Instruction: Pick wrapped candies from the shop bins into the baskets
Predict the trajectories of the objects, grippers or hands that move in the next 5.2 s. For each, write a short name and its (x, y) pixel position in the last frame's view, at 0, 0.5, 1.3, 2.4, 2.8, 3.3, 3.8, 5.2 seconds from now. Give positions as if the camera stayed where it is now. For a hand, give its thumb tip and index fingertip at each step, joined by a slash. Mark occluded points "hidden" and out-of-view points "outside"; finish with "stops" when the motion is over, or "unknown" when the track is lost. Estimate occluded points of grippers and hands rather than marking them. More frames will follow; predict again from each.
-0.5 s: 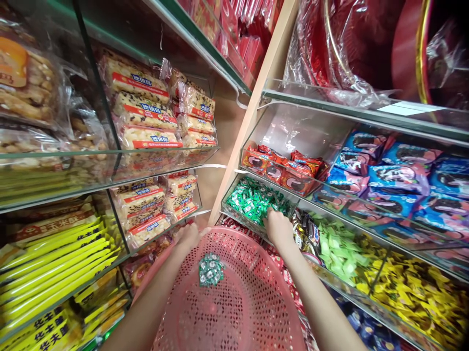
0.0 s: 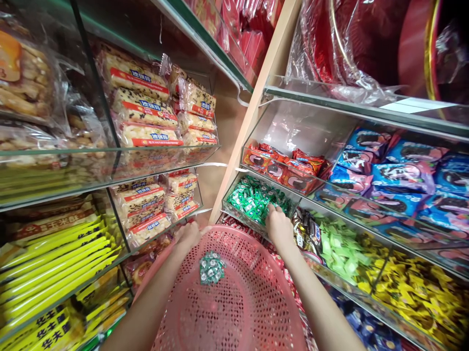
green and white wrapped candy: hidden (239, 222) (217, 256) hidden hidden hidden hidden hidden
right hand: (273, 216)/(269, 212) (243, 221)/(242, 219) (219, 254)/(220, 253) (227, 242)/(225, 241) (268, 206)/(262, 204) (265, 206)/(262, 207) (242, 218)/(242, 219) (231, 259)/(229, 260)

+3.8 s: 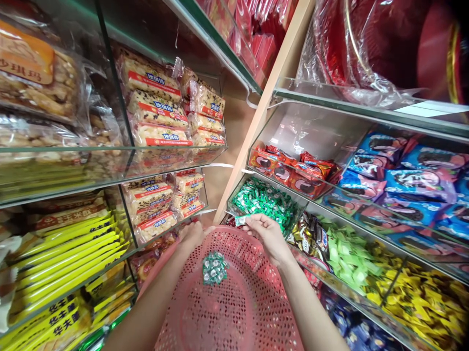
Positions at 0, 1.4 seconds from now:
right hand: (248, 219)/(247, 220) (234, 260)/(232, 262)

